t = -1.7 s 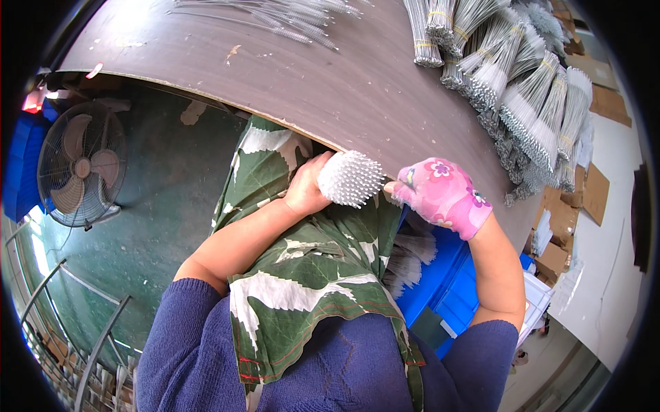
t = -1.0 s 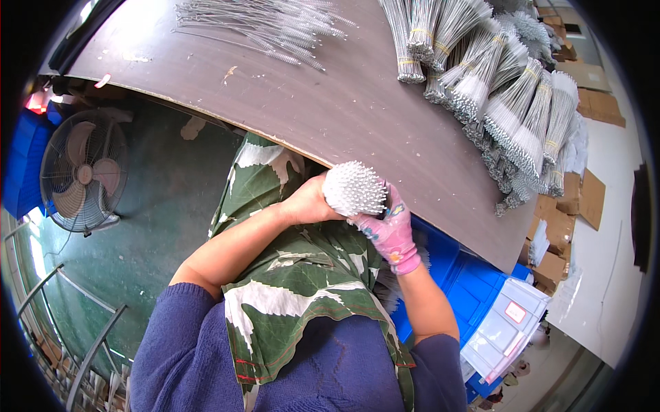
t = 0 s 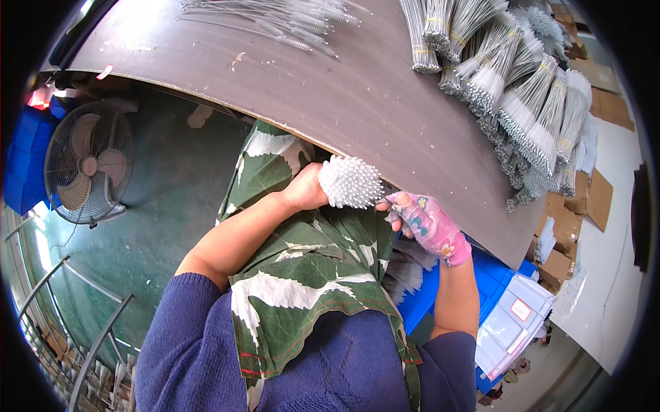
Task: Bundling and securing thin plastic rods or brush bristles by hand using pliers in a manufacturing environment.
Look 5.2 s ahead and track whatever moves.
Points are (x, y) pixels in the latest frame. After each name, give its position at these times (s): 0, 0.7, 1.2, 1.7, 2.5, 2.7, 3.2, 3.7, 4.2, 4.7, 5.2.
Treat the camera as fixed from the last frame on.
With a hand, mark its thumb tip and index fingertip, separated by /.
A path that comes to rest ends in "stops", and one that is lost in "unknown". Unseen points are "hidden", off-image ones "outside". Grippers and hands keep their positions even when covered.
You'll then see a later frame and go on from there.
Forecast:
bundle of white-tipped wire brushes: (350, 182) (356, 183) (355, 184) (347, 177) (357, 169) (363, 173) (349, 164) (356, 177) (358, 186) stops
small blue-handled snips: (390, 204) (406, 195) (400, 185) (394, 184) (394, 191) (390, 187) (380, 179) (405, 197) (402, 192) (433, 208) (400, 208)
left hand: (344, 190)/(349, 179) (345, 193)/(350, 181) (346, 195)/(352, 179) (348, 205)/(362, 177) (359, 204)/(366, 177) (360, 205)/(367, 180) (345, 181)/(348, 168) (343, 187)/(344, 174) (343, 182)/(345, 162) (345, 189)/(345, 176) (344, 186)/(347, 177)
right hand: (402, 192)/(384, 208) (412, 176)/(396, 199) (387, 194)/(385, 185) (383, 192)/(379, 184) (361, 208)/(376, 158) (356, 207)/(376, 154) (331, 191)/(370, 157) (392, 195)/(388, 182) (405, 194)/(388, 196) (443, 193)/(412, 199) (412, 195)/(389, 206)

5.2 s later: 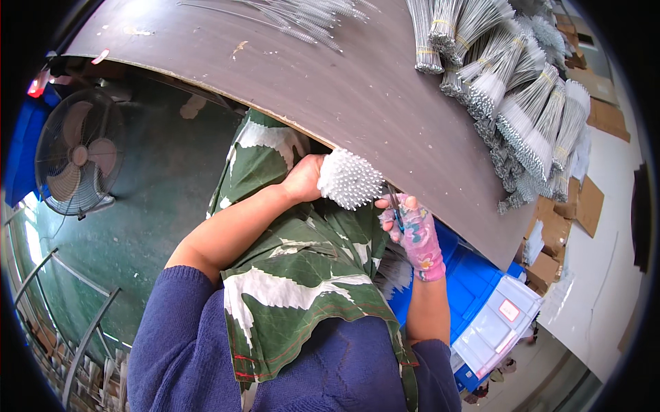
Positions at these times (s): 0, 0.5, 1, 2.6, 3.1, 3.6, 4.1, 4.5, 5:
small blue-handled snips: (396, 207) (405, 198) (394, 214) (389, 233) (408, 175) (403, 180) (412, 182) (408, 182) (401, 173)
left hand: (339, 183)/(342, 174) (338, 186)/(341, 182) (339, 186)/(340, 183) (341, 192)/(345, 181) (347, 195)/(346, 180) (342, 194)/(345, 176) (337, 189)/(341, 175) (342, 195)/(346, 176) (337, 205)/(350, 173)
right hand: (409, 195)/(384, 205) (391, 201)/(386, 197) (398, 211)/(378, 220) (399, 229)/(378, 229) (386, 174)/(388, 160) (385, 180)/(383, 166) (396, 180)/(391, 171) (395, 180)/(388, 174) (373, 185)/(379, 174)

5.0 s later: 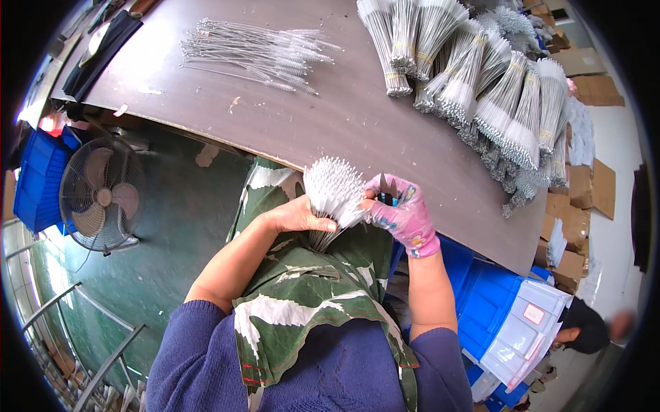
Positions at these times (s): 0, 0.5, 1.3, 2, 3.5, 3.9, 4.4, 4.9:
bundle of white-tipped wire brushes: (333, 196) (305, 195) (362, 217) (390, 216) stops
small blue-handled snips: (387, 192) (539, 224) (520, 246) hidden (391, 256) (389, 256) (395, 256) (448, 236)
single thin wire brush: hidden (506, 165) (528, 227) (374, 222) (374, 238) (375, 240) (380, 245) hidden
left hand: (336, 230)/(348, 201) (298, 225)/(301, 203) (352, 209)/(356, 206) (371, 220)/(372, 223) (366, 236)/(377, 232) (369, 237)/(381, 237) (373, 244)/(380, 246) (350, 212)/(357, 206)
right hand: (362, 207)/(367, 196) (549, 197)/(538, 197) (543, 240)/(536, 233) (381, 231)/(380, 218) (389, 241)/(376, 261) (388, 244)/(376, 264) (394, 250)/(386, 265) (449, 224)/(436, 218)

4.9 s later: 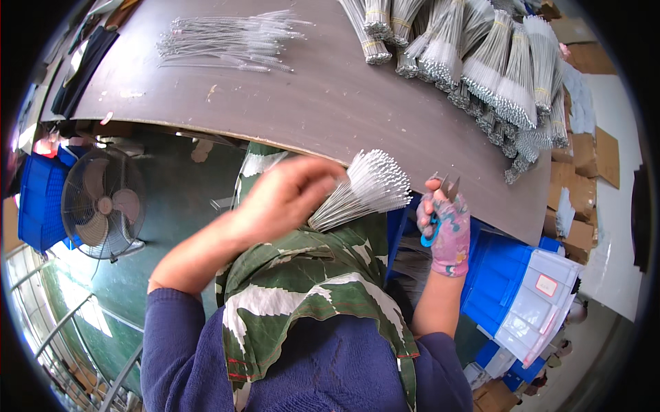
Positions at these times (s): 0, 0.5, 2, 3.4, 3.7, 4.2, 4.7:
bundle of white-tipped wire brushes: (366, 190) (366, 190) (325, 173) (315, 171) (319, 172) (330, 181) (331, 178)
small blue-handled snips: (443, 202) (411, 207) (374, 183) (373, 170) (370, 177) (370, 189) (370, 217)
left hand: (331, 183)/(339, 176) (270, 45)/(271, 29) (339, 197)/(347, 176) (327, 215)/(339, 194) (327, 218)/(339, 193) (331, 188)/(336, 173) (331, 190)/(334, 178)
right hand: (442, 188)/(428, 184) (395, 205)/(392, 199) (349, 191)/(356, 165) (349, 174)/(352, 162) (351, 179)/(353, 169) (361, 193)/(359, 178) (377, 200)/(361, 215)

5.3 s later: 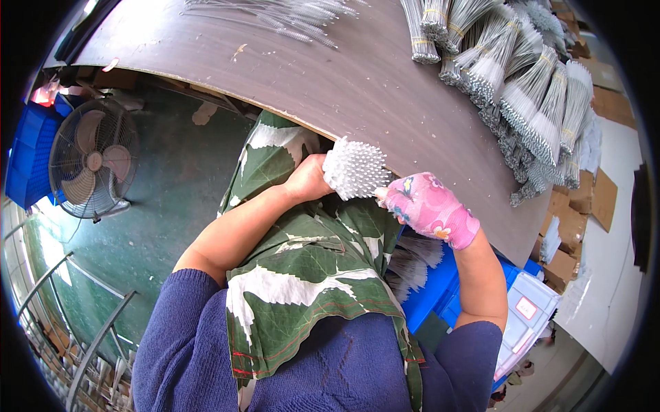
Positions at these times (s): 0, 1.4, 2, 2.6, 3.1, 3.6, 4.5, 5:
bundle of white-tipped wire brushes: (355, 169) (359, 169) (358, 163) (349, 137) (223, 120) (174, 148) (183, 140) (180, 146)
small blue-handled snips: hidden (392, 194) (398, 183) (404, 141) (311, 79) (247, 70) (254, 66) (233, 84)
left hand: (345, 182)/(346, 169) (349, 186)/(350, 169) (351, 191)/(354, 172) (358, 195)/(360, 146) (264, 145)/(248, 112) (217, 146)/(201, 127) (229, 139)/(211, 118) (227, 142)/(211, 121)
right hand: (381, 193)/(387, 205) (395, 194)/(399, 209) (405, 174)/(397, 186) (367, 162)/(375, 113) (265, 101)/(273, 89) (223, 98)/(203, 74) (217, 96)/(215, 77) (212, 120)/(195, 92)

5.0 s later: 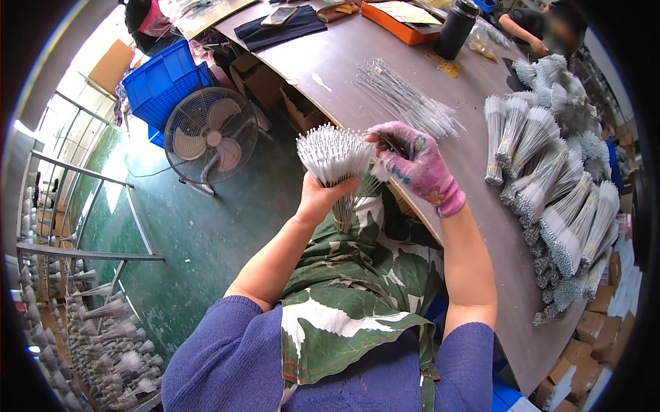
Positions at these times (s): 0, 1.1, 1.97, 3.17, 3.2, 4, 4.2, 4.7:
small blue-handled snips: (393, 145) (404, 153) (403, 142) (395, 134) (394, 134) (385, 174) (382, 184) (374, 184)
right hand: (374, 157)/(372, 137) (397, 159)/(389, 146) (387, 148)/(379, 130) (372, 144)/(373, 135) (370, 144)/(371, 135) (400, 121)/(399, 104) (383, 168)/(374, 173) (358, 179)/(362, 175)

